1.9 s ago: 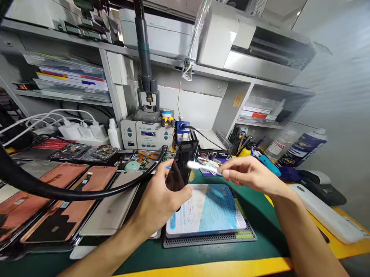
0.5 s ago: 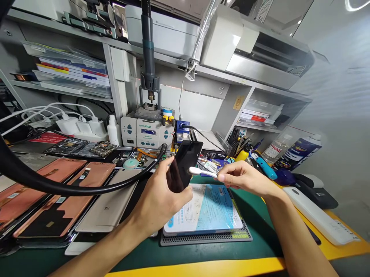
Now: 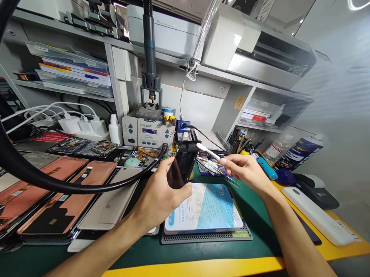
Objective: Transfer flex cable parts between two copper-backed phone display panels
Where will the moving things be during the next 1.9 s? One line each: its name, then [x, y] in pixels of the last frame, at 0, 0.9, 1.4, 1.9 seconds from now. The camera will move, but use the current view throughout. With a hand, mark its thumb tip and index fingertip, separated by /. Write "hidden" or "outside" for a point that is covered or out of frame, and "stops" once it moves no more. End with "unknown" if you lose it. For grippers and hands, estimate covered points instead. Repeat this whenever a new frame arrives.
copper-backed phone display panel: [183, 164] [182, 162] [171, 155] [159, 146]
white toothbrush: [220, 159] [212, 174] [219, 173] [219, 185]
right hand: [219, 160]/[222, 171] [213, 177]/[215, 188] [220, 179]/[228, 185] [196, 115]/[200, 120]

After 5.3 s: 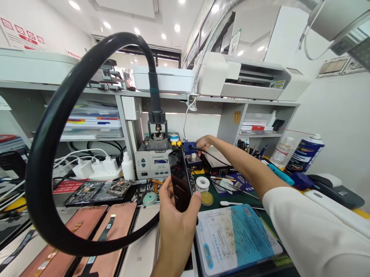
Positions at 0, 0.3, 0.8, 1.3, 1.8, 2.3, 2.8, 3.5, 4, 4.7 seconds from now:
copper-backed phone display panel: [180, 179] [186, 179] [194, 187] [194, 199] [208, 207] [213, 215] [217, 218] [223, 225] stops
white toothbrush: [243, 205] [243, 205] [248, 205] [257, 185] [250, 222] [251, 228] [255, 232] [257, 237] [251, 228] [250, 230]
left hand: [196, 186]/[173, 176] [203, 188]/[180, 177] [198, 184]/[197, 187] [196, 191]/[198, 189] [209, 197]/[204, 189] [211, 197]/[207, 187] [213, 200]/[212, 194] [214, 205]/[214, 205] [212, 204]/[212, 206] [210, 205]/[214, 205]
right hand: [191, 146]/[191, 147] [213, 141]/[212, 141] [254, 208]/[243, 206] [254, 192]/[253, 188] [251, 225]/[253, 231] [251, 229]/[265, 242] [257, 231]/[254, 237] [264, 239]/[252, 238] [260, 229]/[244, 227] [260, 227]/[243, 223]

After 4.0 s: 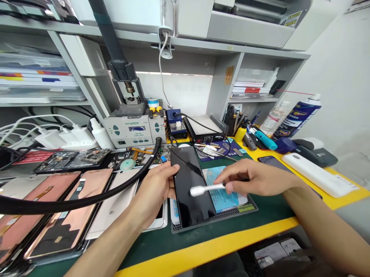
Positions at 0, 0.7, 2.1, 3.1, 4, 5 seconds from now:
copper-backed phone display panel: [191, 185] [191, 187] [189, 191] [200, 216] [191, 190] [177, 173]
white toothbrush: [220, 186] [219, 188] [211, 158] [222, 150] [220, 151] [214, 157]
left hand: [183, 167]/[182, 168] [181, 168]/[185, 168] [182, 168]/[185, 168] [204, 188]/[208, 191] [185, 167]/[188, 161] [164, 155]/[169, 154]
right hand: [227, 186]/[214, 186] [228, 185]/[215, 183] [221, 162]/[213, 155] [224, 168]/[215, 165] [225, 150]/[215, 160] [218, 170]/[219, 177]

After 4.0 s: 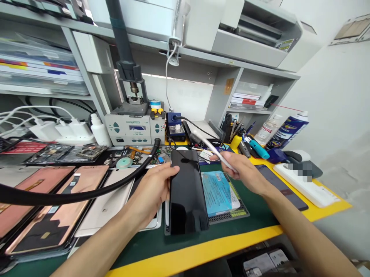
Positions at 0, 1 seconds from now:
copper-backed phone display panel: [188, 191] [176, 174]
left hand: [183, 168]/[186, 162] [164, 155]/[168, 155]
right hand: [223, 154]/[212, 164] [214, 173]/[215, 180]

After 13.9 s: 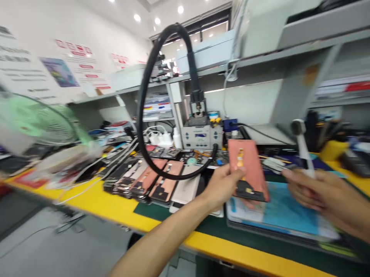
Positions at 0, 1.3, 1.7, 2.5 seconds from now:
copper-backed phone display panel: [247, 169] [253, 169] [255, 172] [254, 177]
white toothbrush: [306, 160] [282, 158] [280, 161] [281, 166]
left hand: [248, 170]/[250, 175] [260, 171]/[260, 179] [265, 174]/[261, 186] [260, 178]/[264, 188]
right hand: [285, 170]/[311, 194] [267, 170]/[283, 181] [268, 175]/[284, 187] [266, 183]/[284, 198]

